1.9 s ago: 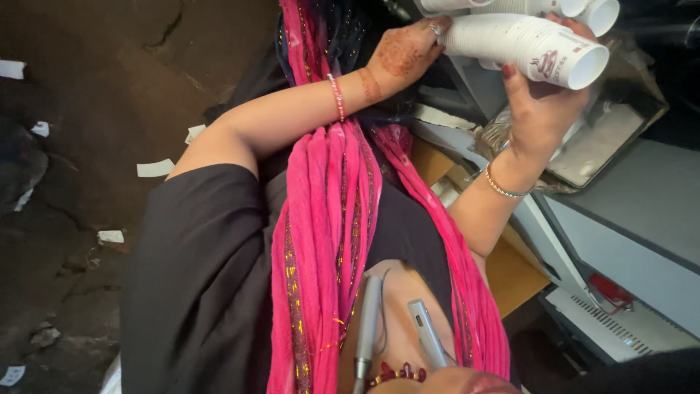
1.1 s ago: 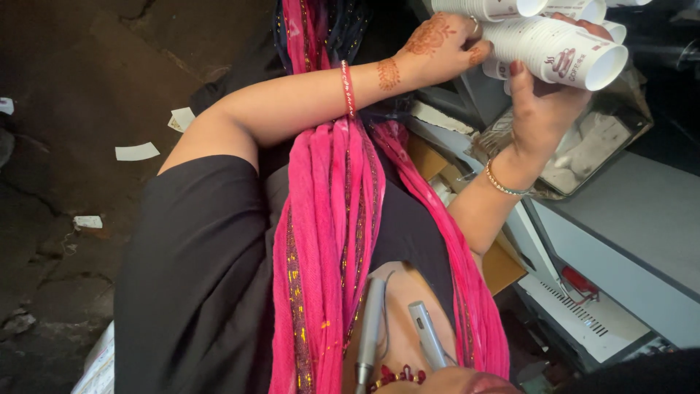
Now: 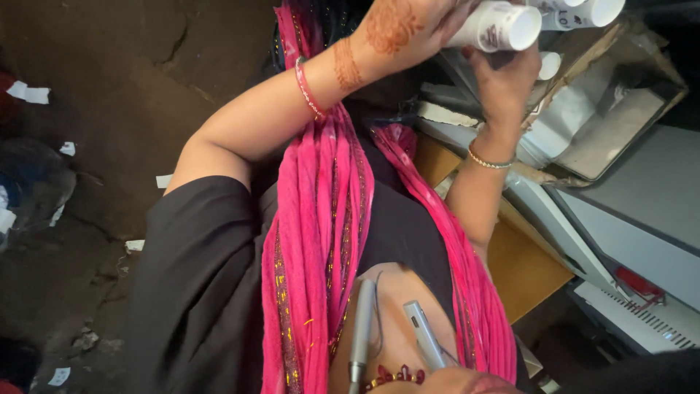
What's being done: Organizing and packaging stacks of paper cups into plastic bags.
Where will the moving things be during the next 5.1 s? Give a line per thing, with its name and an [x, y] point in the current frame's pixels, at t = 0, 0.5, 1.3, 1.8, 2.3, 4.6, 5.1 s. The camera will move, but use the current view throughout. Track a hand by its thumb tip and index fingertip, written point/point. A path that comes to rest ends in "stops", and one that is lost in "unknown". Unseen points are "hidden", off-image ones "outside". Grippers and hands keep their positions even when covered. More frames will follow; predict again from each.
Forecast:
stack of white printed paper cups: [492, 26] [496, 12] outside stops
left hand: [463, 20]/[466, 7] outside [466, 42]/[443, 55] [398, 54]/[384, 61] [384, 60]/[372, 65] [442, 1]/outside outside
right hand: [466, 51]/[508, 11] [476, 45]/[498, 21] outside unknown

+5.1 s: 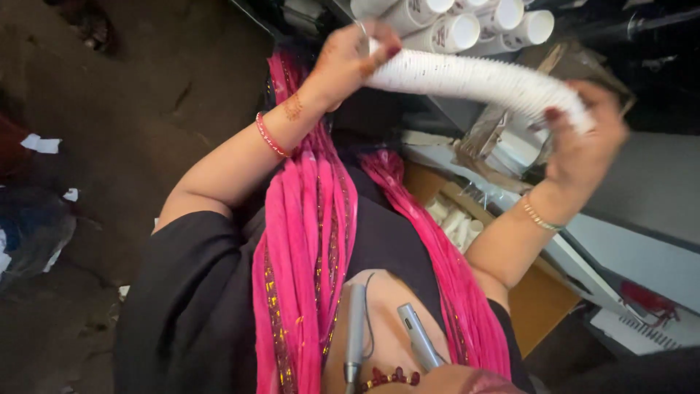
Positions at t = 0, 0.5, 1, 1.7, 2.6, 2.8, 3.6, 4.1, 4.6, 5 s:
stack of white coffee-print paper cups: [487, 81] [521, 86] [530, 88] [537, 86] [542, 78] [544, 77] [550, 69] [585, 67] [558, 60] [553, 64]
left hand: [397, 52]/[395, 44] [441, 102]/[448, 68] [441, 100]/[443, 69] [434, 83]/[435, 81] [437, 89]/[432, 88] [457, 86]/[442, 88] [468, 81]/[454, 91] [455, 79]/[445, 90] [447, 91]/[449, 81] [442, 87]/[465, 74]
right hand: [548, 109]/[573, 86] [522, 117]/[575, 59] [490, 110]/[540, 65] [477, 99]/[533, 61] [494, 98]/[549, 65] [493, 98]/[553, 65] [490, 84]/[552, 59] [539, 67]/[594, 58] [491, 79]/[552, 52] [488, 81]/[542, 56]

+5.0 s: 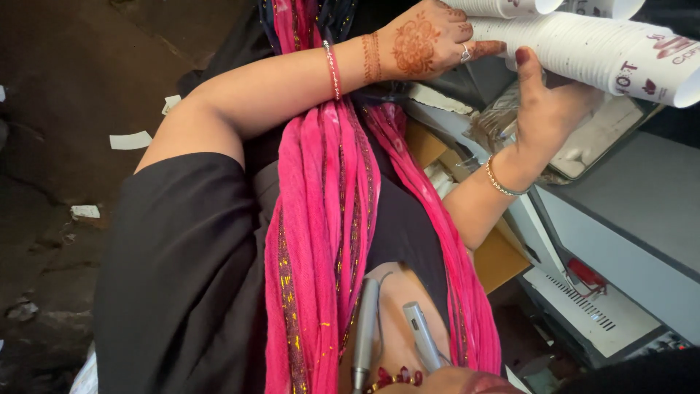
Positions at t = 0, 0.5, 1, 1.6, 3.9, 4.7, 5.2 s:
stack of white coffee-print paper cups: [602, 55] [638, 87] [549, 90] [511, 37] [542, 71] stops
stack of white printed paper cups: [515, 36] [517, 36] [558, 46] stops
clear plastic bag: hidden hidden hidden hidden [554, 171] [497, 190] [513, 205]
left hand: [465, 53]/[498, 44] [462, 57]/[490, 44] [467, 57]/[469, 51] [450, 37]/[437, 33] unknown
right hand: [519, 57]/[589, 37] [590, 74]/[652, 71] [489, 84]/[547, 69] [469, 47]/[501, 42] [573, 166]/[573, 161] [490, 141]/[493, 125] [482, 153]/[494, 150]

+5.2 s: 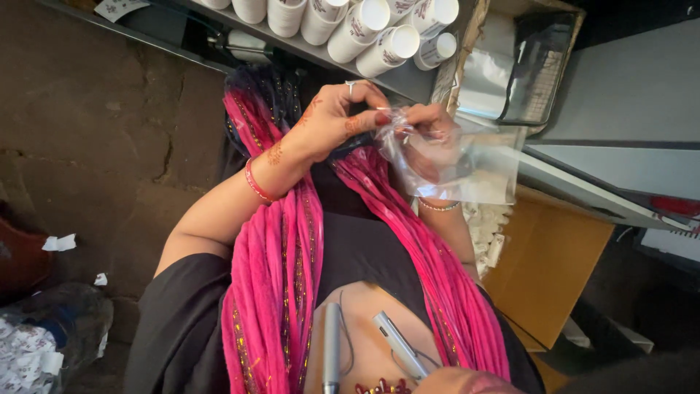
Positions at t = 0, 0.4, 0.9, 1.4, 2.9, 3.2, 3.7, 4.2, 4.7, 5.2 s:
stack of white coffee-print paper cups: [387, 50] [387, 50] [387, 50] [364, 117] hidden hidden hidden hidden hidden hidden
stack of white printed paper cups: [432, 16] [432, 16] [432, 16] [432, 16] [432, 16] [432, 16] [432, 16] [385, 41] [381, 27] [381, 27]
clear plastic bag: [454, 159] [443, 149] [445, 103] [371, 130] hidden hidden hidden hidden hidden hidden
clear plastic bag: hidden hidden hidden hidden hidden [478, 71] [375, 119] [362, 130] [389, 100] [380, 112]
left hand: [385, 121]/[386, 116] [383, 117]/[372, 128] [392, 92]/[391, 88] [353, 84]/[353, 82] [374, 100]/[374, 102] [405, 93]/[402, 91] [396, 77]/[374, 83] [371, 109]/[369, 105] [317, 47]/[327, 49] [378, 86]/[389, 84]
right hand: [396, 133]/[409, 125] [408, 114]/[401, 118] [432, 72]/[432, 70] [384, 73]/[386, 72] unknown

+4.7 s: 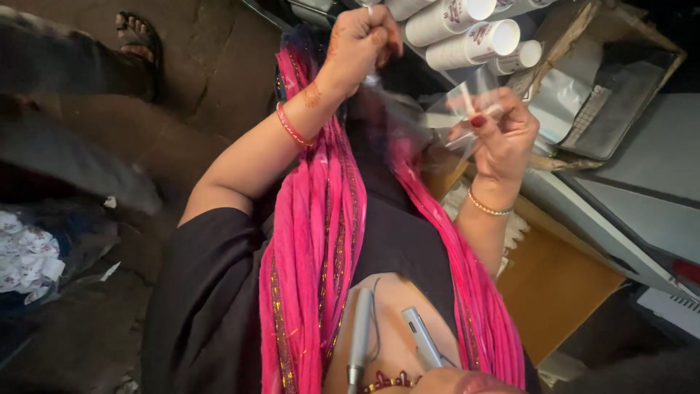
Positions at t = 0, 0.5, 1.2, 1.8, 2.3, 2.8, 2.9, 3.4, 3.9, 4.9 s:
stack of white printed paper cups: [471, 45] [471, 45] [471, 45] [463, 69] [447, 111] [427, 161] [432, 151] hidden hidden hidden
stack of white printed paper cups: hidden hidden hidden outside outside outside outside [506, 5] [467, 38] [468, 47]
clear plastic bag: [459, 118] [443, 125] [479, 155] [471, 79] [445, 114] [424, 164] [429, 154] hidden hidden hidden
clear plastic bag: [385, 109] hidden hidden [406, 128] hidden hidden hidden [397, 147] [429, 120] [439, 143]
left hand: [393, 40]/[402, 45] [448, 98]/[458, 99] [437, 141]/[430, 133] [443, 60]/[446, 65] [458, 59]/[460, 52] [461, 147]/[463, 120] [463, 143]/[460, 120] [457, 109]/[436, 103] [430, 87]/[437, 81] [441, 128]/[439, 122]
right hand: [477, 117]/[483, 119] [503, 111]/[479, 109] [450, 99]/[452, 106] [495, 50]/[491, 53] [494, 59]/[500, 60] [455, 146]/[475, 133] [455, 166]/[476, 153] [521, 38]/[536, 26] [492, 59]/[514, 43] [455, 86]/[456, 92]

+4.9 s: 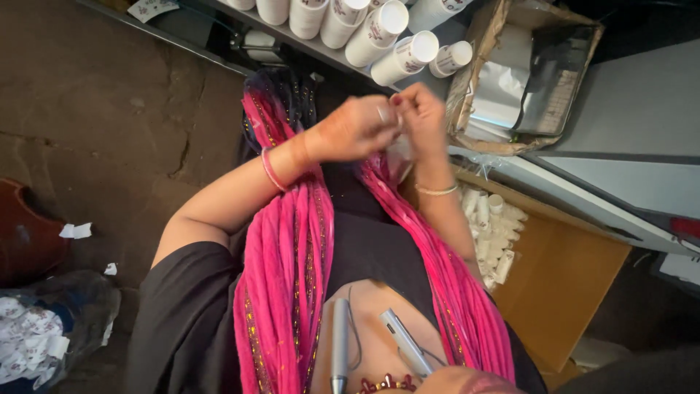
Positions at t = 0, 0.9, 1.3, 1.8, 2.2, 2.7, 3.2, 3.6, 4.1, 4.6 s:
stack of white printed paper cups: [405, 58] [390, 146] [379, 145] hidden hidden hidden hidden hidden hidden hidden
stack of white printed paper cups: [435, 12] [435, 12] [435, 12] hidden hidden hidden hidden [387, 37] [406, 31] [406, 31]
clear plastic bag: [398, 148] [390, 134] [380, 142] hidden hidden hidden hidden hidden hidden hidden
clear plastic bag: hidden hidden hidden hidden hidden [455, 107] [380, 128] [401, 130] [398, 123] [434, 88]
left hand: [394, 134]/[391, 128] [395, 68]/[397, 57] [409, 135]/[406, 112] [397, 99]/[398, 98] [386, 91]/[388, 92] [449, 78]/[451, 61] [395, 123]/[385, 116] [391, 115]/[402, 109] [392, 90]/[394, 99] [406, 60]/[409, 62]
right hand: [402, 94]/[405, 99] [402, 85]/[403, 85] [415, 109]/[423, 106] [502, 105]/[497, 104] [500, 59]/[508, 55] [478, 104]/[480, 100] unknown

